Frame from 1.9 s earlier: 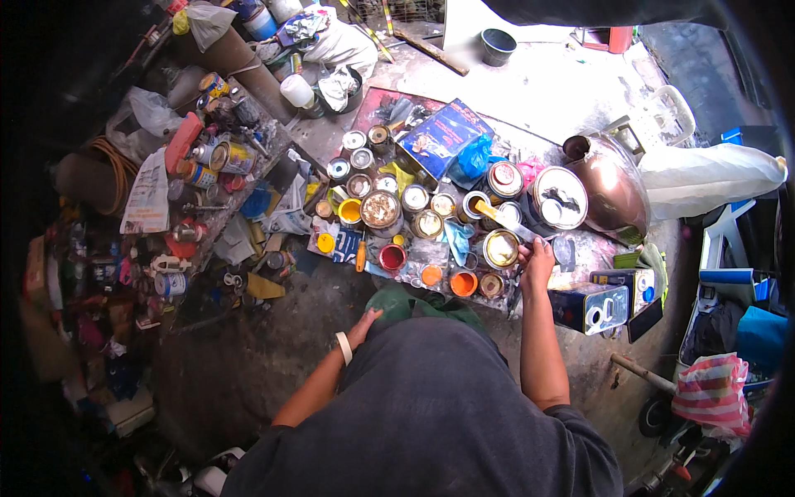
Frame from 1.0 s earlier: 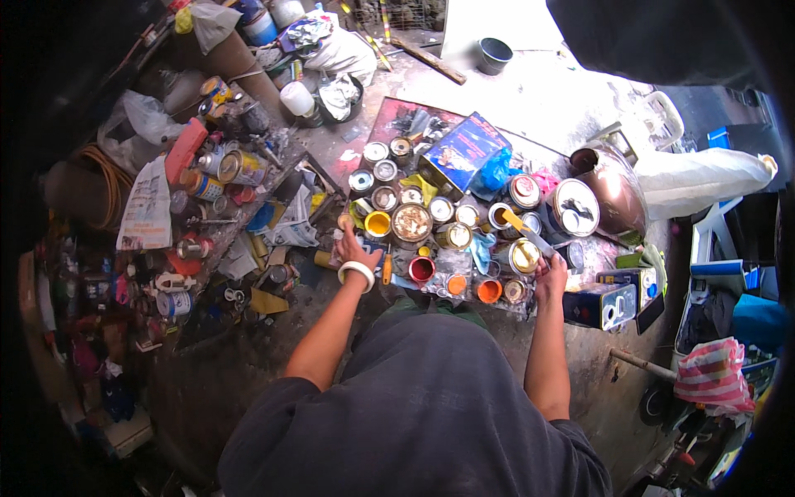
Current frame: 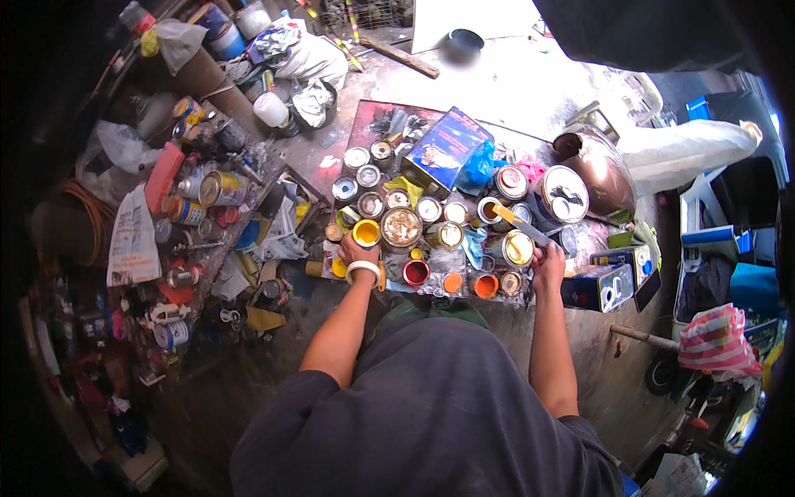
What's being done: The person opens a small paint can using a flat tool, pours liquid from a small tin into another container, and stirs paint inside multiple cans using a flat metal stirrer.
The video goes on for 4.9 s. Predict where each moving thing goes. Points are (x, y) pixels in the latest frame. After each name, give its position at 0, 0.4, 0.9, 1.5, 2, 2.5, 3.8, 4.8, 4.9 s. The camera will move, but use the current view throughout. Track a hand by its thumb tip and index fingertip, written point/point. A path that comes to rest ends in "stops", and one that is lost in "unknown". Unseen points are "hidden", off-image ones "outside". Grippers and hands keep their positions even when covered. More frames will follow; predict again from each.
small can of yellow paint: (366, 234) (349, 238) (474, 203) (478, 201) (487, 203) (492, 203) (476, 202) (473, 245) (472, 254)
left hand: (376, 245)/(351, 232) (365, 250)/(329, 232) (450, 216)/(460, 185) (452, 210)/(468, 182) (460, 210)/(478, 182) (462, 210)/(482, 183) (454, 211)/(464, 180) (469, 261)/(447, 227) (468, 272)/(447, 238)
right hand: (553, 242)/(548, 240) (543, 243)/(538, 240) (538, 235)/(532, 232) (535, 232)/(532, 235) (535, 231)/(533, 232) (535, 230)/(532, 231) (540, 234)/(537, 235) stops

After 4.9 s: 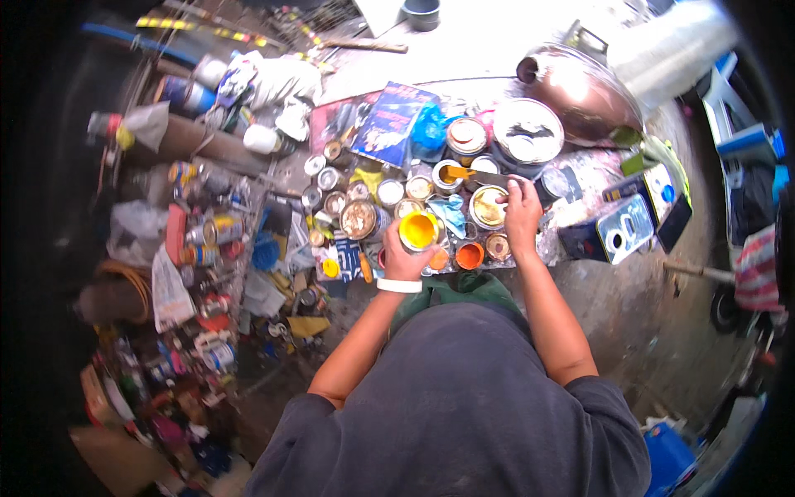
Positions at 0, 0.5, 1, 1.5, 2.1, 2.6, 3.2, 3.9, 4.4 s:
small can of yellow paint: (417, 231) (442, 238) (453, 238) (490, 206) stops
small blue tin of brown paint: (447, 175) (447, 175) (447, 175) (447, 175) (447, 175) (446, 176) (429, 169) (464, 195) (472, 197)
flat metal stirrer: (484, 178) (480, 170) (482, 168) (479, 166) (479, 166) (484, 167) (506, 166) (535, 212) (531, 216)
left hand: (435, 248)/(401, 219) (459, 248)/(432, 228) (468, 251)/(443, 221) (501, 225)/(482, 190) (461, 217)/(429, 190) (463, 187)/(431, 173) (451, 180)/(410, 164) (454, 213)/(459, 172) (458, 207)/(476, 174)
right hand: (512, 183)/(507, 179) (509, 169)/(505, 166) (513, 166)/(509, 163) (509, 160)/(504, 159) (508, 163)/(504, 162) (518, 162)/(513, 161) (561, 167)/(552, 160) (565, 218)/(562, 209) (551, 221)/(551, 213)

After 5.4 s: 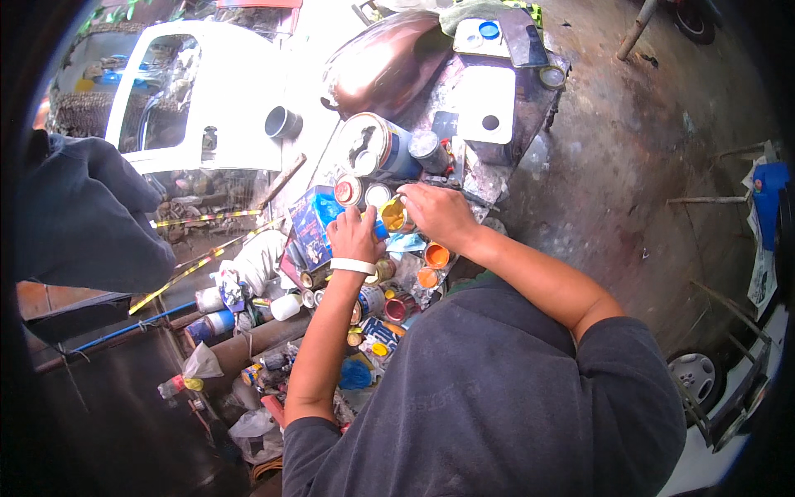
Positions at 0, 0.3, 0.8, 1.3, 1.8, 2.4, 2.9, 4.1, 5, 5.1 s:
left hand: (379, 243)/(371, 207) (376, 237)/(376, 207) (368, 231)/(377, 206) (369, 232)/(375, 202) (372, 237)/(372, 205) (380, 238)/(371, 203) (378, 232)/(372, 201) (377, 239)/(368, 202) (371, 242)/(360, 206) (369, 241)/(358, 206)
right hand: (407, 199)/(406, 192) (407, 203)/(408, 198) (405, 208)/(409, 205) (408, 209)/(411, 207) (410, 212)/(413, 208) (408, 210)/(411, 206) (407, 210)/(408, 206) (408, 212)/(407, 202) stops

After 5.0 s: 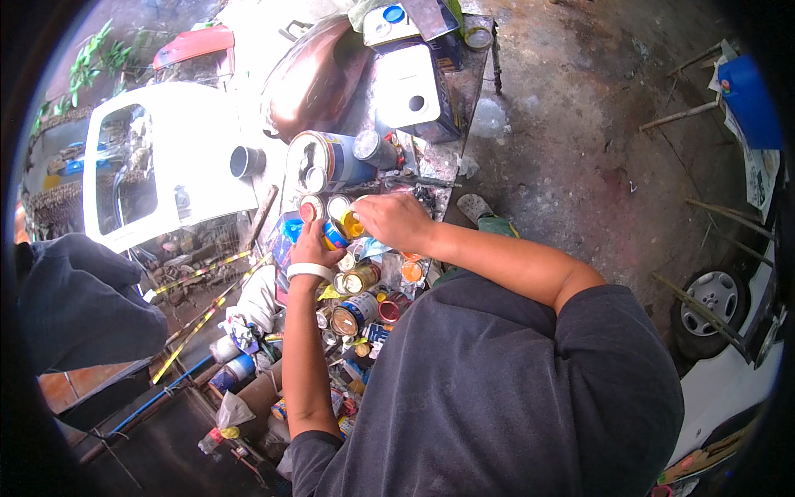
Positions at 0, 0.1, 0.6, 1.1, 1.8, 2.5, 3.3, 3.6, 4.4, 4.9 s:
small blue tin of brown paint: (333, 235) (332, 234) (328, 234) (295, 250) (334, 233) stops
flat metal stirrer: (353, 215) (353, 215) (352, 223) (345, 219) (341, 223) (344, 224) (341, 226) (337, 223) (347, 217) (340, 216)
left hand: (342, 253)/(323, 222) (341, 253)/(321, 222) (339, 251)/(318, 221) (314, 257)/(285, 247) (350, 227)/(323, 238) (360, 226)/(333, 237) (395, 200)/(360, 224) (391, 202)/(360, 228) (391, 200)/(354, 218) (387, 200)/(351, 214)
right hand: (361, 218)/(358, 208) (362, 221)/(357, 210) (363, 229)/(358, 222) (352, 218)/(347, 210) (337, 213)/(333, 207) (342, 217)/(338, 211) (343, 217)/(338, 215) (340, 214)/(335, 211) (346, 209)/(343, 206) (338, 207)/(335, 204)

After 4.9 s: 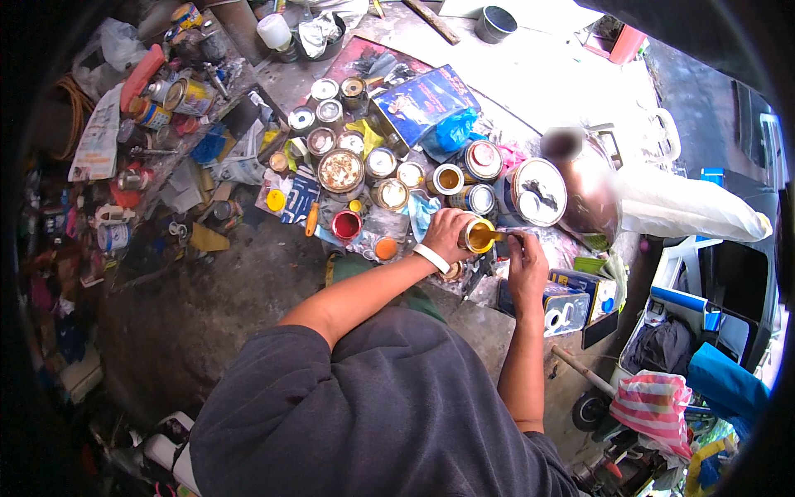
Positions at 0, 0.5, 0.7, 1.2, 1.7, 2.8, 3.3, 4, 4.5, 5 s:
small can of yellow paint: (477, 236) (401, 245) (347, 248) (275, 236) (271, 227) (272, 236) (275, 232) (275, 235) (275, 242) (272, 243)
flat metal stirrer: (497, 235) (417, 249) (359, 238) (274, 240) (259, 241) (264, 249) (282, 239) (323, 255) (264, 251) (263, 248)
left hand: (475, 251)/(474, 215) (407, 264)/(400, 218) (360, 262)/(348, 219) (297, 255)/(288, 211) (290, 248)/(288, 204) (292, 253)/(289, 208) (293, 249)/(288, 205) (293, 253)/(291, 207) (294, 259)/(293, 216) (293, 260)/(289, 215)
right hand: (510, 242)/(512, 237) (428, 257)/(429, 248) (374, 246)/(374, 238) (282, 251)/(283, 244) (270, 250)/(270, 241) (272, 262)/(271, 253) (293, 247)/(300, 237) (362, 271)/(364, 261) (271, 265)/(272, 257) (268, 268)/(267, 259)

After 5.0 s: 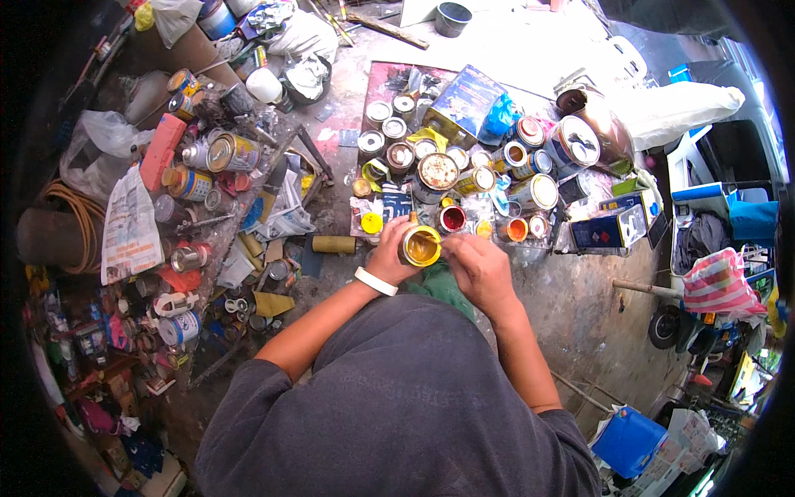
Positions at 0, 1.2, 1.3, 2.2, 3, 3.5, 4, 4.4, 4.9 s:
flat metal stirrer: (437, 242) (438, 249) (442, 246) (439, 237) (442, 238) (451, 238) (466, 238) (444, 251) (440, 259)
right hand: (447, 259)/(448, 249) (450, 256)/(453, 249) (453, 252)/(457, 245) (447, 248)/(450, 240) (454, 246)/(458, 237) (470, 232)/(471, 225) (508, 235)/(502, 229) (456, 261)/(459, 254) (454, 267)/(455, 259)

